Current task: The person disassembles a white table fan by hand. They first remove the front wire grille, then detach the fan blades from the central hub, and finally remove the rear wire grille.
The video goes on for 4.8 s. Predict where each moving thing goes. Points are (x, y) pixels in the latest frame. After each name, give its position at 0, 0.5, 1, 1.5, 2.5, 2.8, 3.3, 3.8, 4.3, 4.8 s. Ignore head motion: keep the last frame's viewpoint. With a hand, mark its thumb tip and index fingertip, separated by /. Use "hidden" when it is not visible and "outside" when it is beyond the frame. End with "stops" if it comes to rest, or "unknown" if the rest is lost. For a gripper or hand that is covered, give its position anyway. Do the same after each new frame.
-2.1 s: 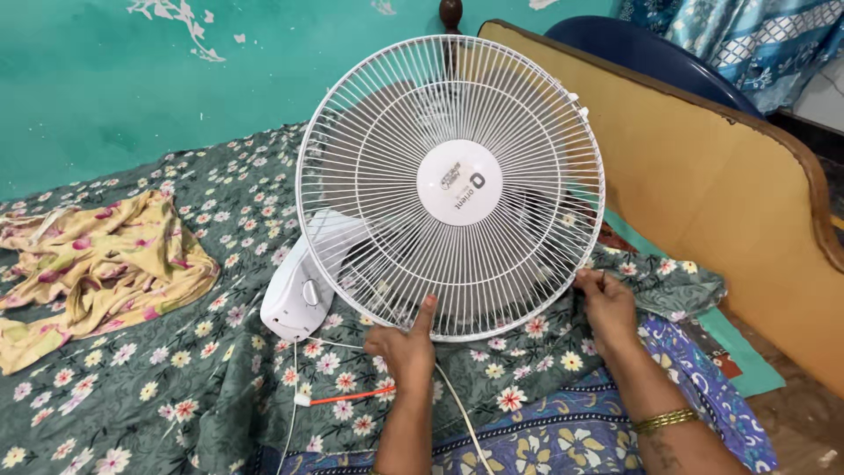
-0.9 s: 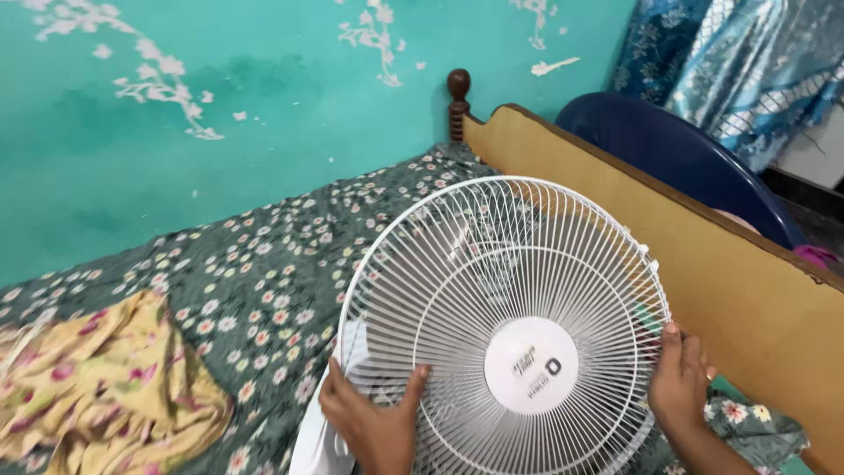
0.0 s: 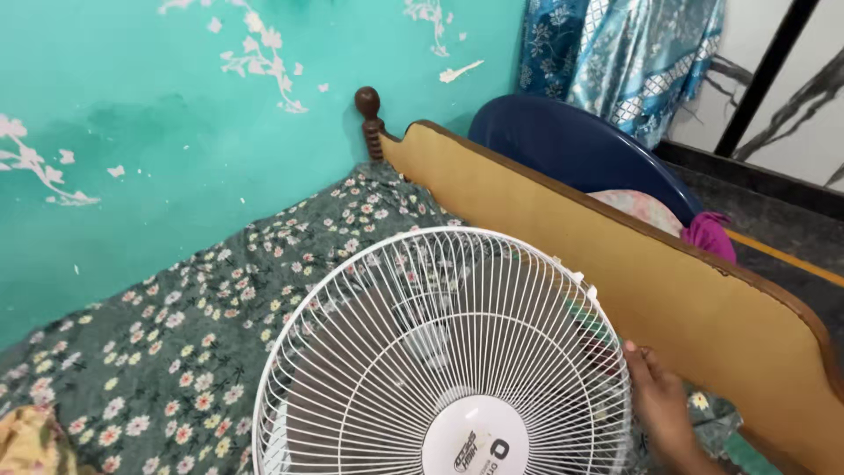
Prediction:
white table fan: (448, 409) (453, 446) (494, 445) (511, 455) (502, 470) stops
front wire grille with logo: (475, 435) (465, 455) (483, 446) (492, 458) outside stops
white plastic rim ring: (442, 389) (461, 429) (516, 428) (533, 440) (516, 446) stops
green floral bedsheet: (191, 350) (191, 350) (191, 350) (191, 350) (262, 461) (270, 438) (235, 398) (223, 472) outside outside
blue-purple patterned sheet: outside outside outside outside outside outside (565, 426) outside outside outside
right hand: (632, 350)/(621, 357) (598, 327)/(591, 335) (628, 359)/(627, 358) (643, 370)/(640, 361) outside/(820, 450) outside/(817, 454) (720, 457)/(711, 402) (729, 467)/(706, 418) outside outside/(553, 412)

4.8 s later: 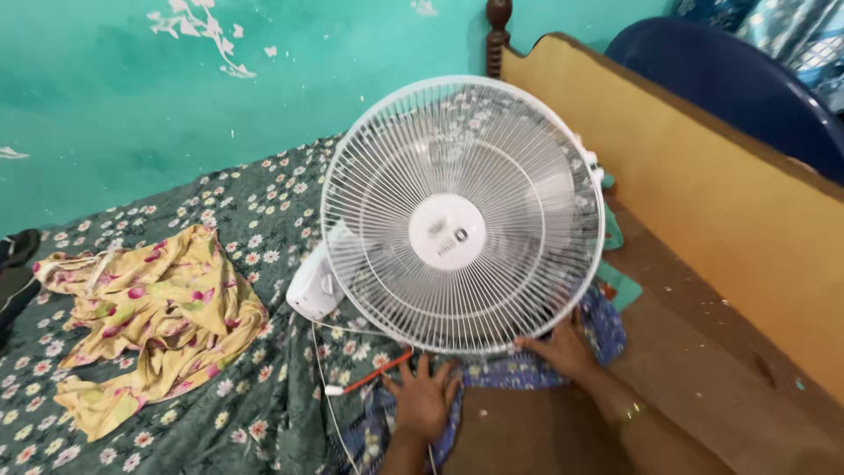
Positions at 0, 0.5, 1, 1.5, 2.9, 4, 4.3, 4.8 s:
white table fan: (446, 231) (446, 231) (446, 231) (446, 231) (461, 255) (438, 233) (432, 235) (441, 235)
front wire grille with logo: (447, 232) (447, 232) (447, 232) (447, 232) (475, 248) (434, 235) stops
white plastic rim ring: (463, 215) (463, 215) (463, 215) (463, 215) (465, 239) (458, 220) (449, 231) (462, 230)
green floral bedsheet: (270, 284) (279, 351) (282, 347) (269, 319) (284, 303) (255, 285) stops
blue-purple patterned sheet: (508, 369) (517, 378) (490, 387) (414, 359) (464, 389) (325, 384) stops
left hand: (457, 382)/(450, 366) (468, 371)/(465, 356) (495, 449)/(465, 390) (396, 376)/(384, 344) (422, 356)/(416, 354) (350, 314)/(350, 289) (350, 289)/(327, 296) (358, 247)/(328, 246)
right hand: (519, 344)/(551, 292) (533, 329)/(571, 297) (509, 377)/(527, 327) (496, 333)/(516, 291) (532, 382)/(528, 340) (573, 195)/(594, 197) (551, 217)/(581, 197) (568, 239)/(603, 220)

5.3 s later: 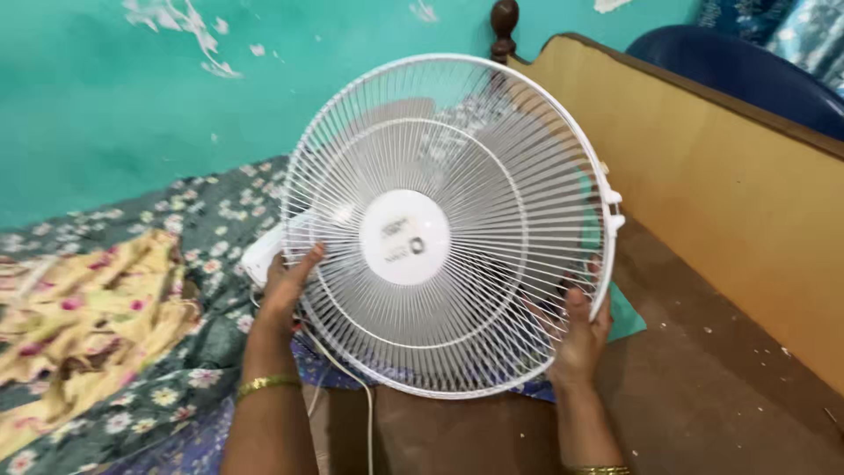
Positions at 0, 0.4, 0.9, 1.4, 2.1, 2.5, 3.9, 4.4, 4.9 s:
white table fan: (429, 237) (427, 226) (398, 292) (486, 358) (498, 306) (482, 262) (487, 310) stops
front wire grille with logo: (405, 237) (477, 210) (434, 280) (504, 302) (513, 298) (493, 250) (513, 302) stops
white plastic rim ring: (448, 226) (436, 232) (405, 288) (507, 377) (511, 294) (497, 246) (498, 300) stops
white power cord: (369, 422) (369, 422) (369, 422) (369, 422) (369, 422) (369, 422) outside outside outside
left hand: (323, 247)/(285, 252) (354, 220)/(291, 201) (315, 352)/(253, 338) (345, 405)/(304, 381) (413, 349)/(340, 346) (409, 296)/(349, 300) (184, 362)/(180, 363) outside/(332, 462) (10, 399)/outside
right hand: (577, 293)/(591, 267) (590, 283)/(564, 268) (566, 283)/(548, 275) (735, 319)/(698, 318) (704, 312)/(701, 277) (663, 256)/(662, 241) outside (302, 322)/(313, 321) (313, 448)/(309, 443)

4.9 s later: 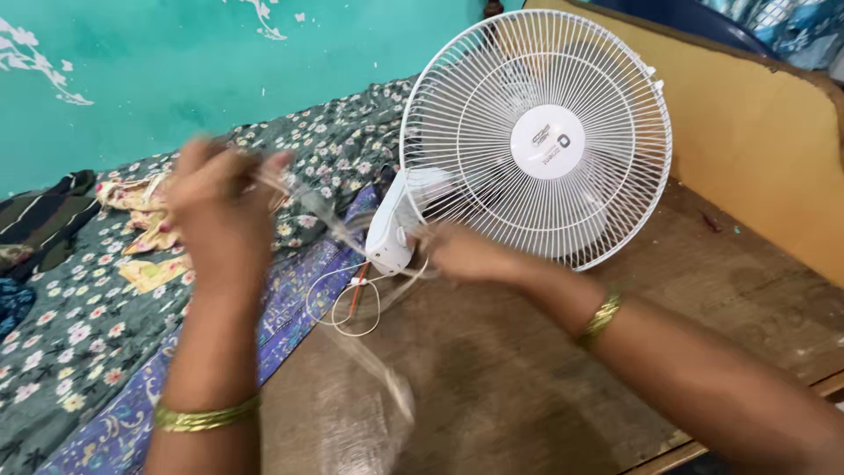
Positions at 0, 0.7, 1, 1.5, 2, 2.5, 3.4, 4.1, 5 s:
white plastic rim ring: (535, 142) (535, 142) (535, 142) (535, 142) (527, 139) (530, 144) (536, 139) (587, 129) (555, 124)
white power cord: (336, 251) (375, 377) (322, 345) stops
left hand: (285, 176)/(269, 169) (370, 271)/(364, 273) (561, 252)/(545, 249) (614, 255)/(603, 220) (473, 254)/(450, 267) (491, 273)/(473, 270) (500, 262)/(477, 266) (504, 249)/(494, 259) (466, 247)/(442, 237)
right hand: (421, 241)/(412, 249) (503, 299)/(502, 292) (611, 265)/(630, 257) (659, 218)/(681, 207) (640, 216)/(633, 209) (632, 221)/(631, 213) (638, 227)/(634, 222) (640, 226)/(642, 219) (685, 178)/(689, 165)

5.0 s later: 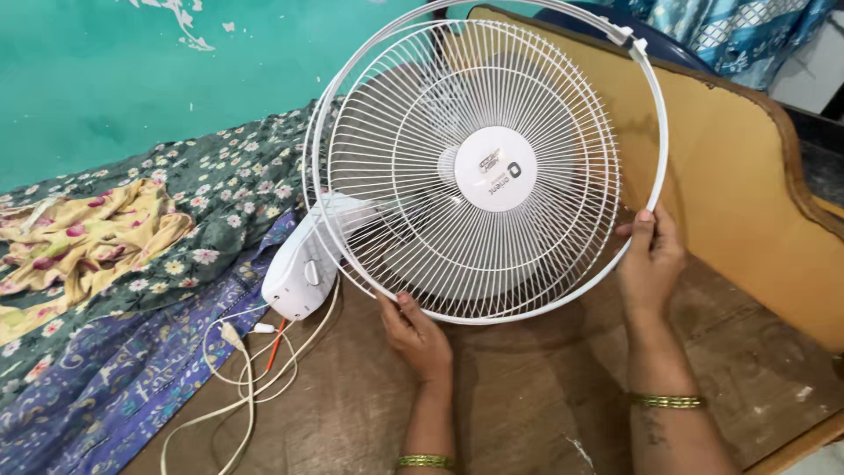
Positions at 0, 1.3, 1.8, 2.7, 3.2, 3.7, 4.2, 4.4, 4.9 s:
front wire grille with logo: (496, 169) (496, 169) (496, 169) (496, 169) (496, 169) (496, 169) (496, 169) (502, 198) (470, 195)
white plastic rim ring: (489, 161) (476, 191) (510, 177) (635, 31) (664, 76) (629, 147) (658, 159) stops
left hand: (401, 296)/(376, 283) (428, 338)/(402, 334) (455, 362)/(432, 345) (695, 283)/(703, 215) (739, 185)/(726, 135) (693, 234)/(683, 173) (551, 222)/(511, 166) (441, 244)/(350, 225) (402, 268)/(352, 267)
right hand: (642, 212)/(645, 197) (543, 310)/(588, 289) (563, 310)/(573, 308) (742, 142)/(755, 124) (726, 178)/(744, 155) (704, 203)/(750, 181) (607, 191)/(673, 169) (611, 211)/(610, 214) (637, 180)/(640, 187)

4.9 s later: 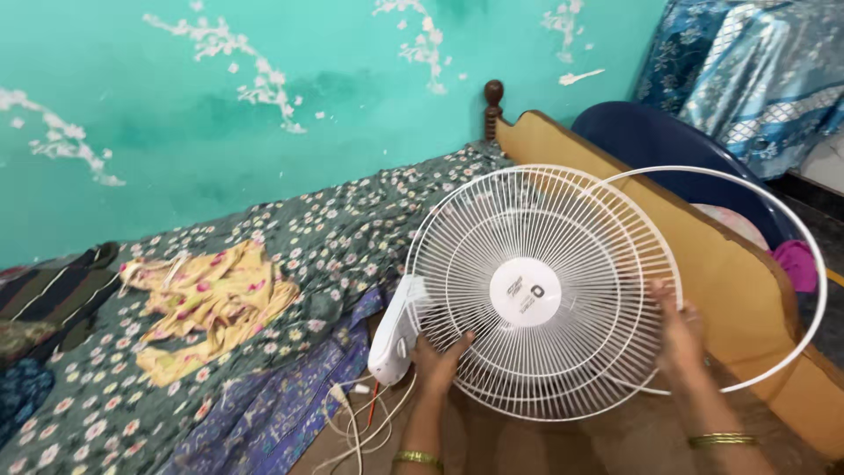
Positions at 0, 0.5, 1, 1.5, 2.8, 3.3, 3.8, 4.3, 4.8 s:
white table fan: (521, 297) (521, 297) (521, 297) (521, 297) (521, 297) (521, 297) (521, 297) (493, 283) (493, 295)
front wire grille with logo: (527, 292) (441, 272) (200, 419) (196, 437) (200, 423) stops
white power cord: (359, 435) (359, 435) (359, 435) (359, 435) (413, 425) (355, 437) stops
left hand: (471, 336)/(428, 328) (370, 324)/(382, 323) outside/(154, 474) outside outside (385, 386)/(374, 369) (501, 347)/(475, 291) (488, 305)/(492, 261) (491, 322)/(481, 278)
right hand: (656, 287)/(660, 288) (569, 283)/(574, 252) (230, 418)/(250, 355) outside/(217, 464) (385, 409)/(368, 400) (429, 362)/(425, 344) (492, 297)/(515, 273) (489, 289)/(506, 266) (492, 305)/(497, 276)

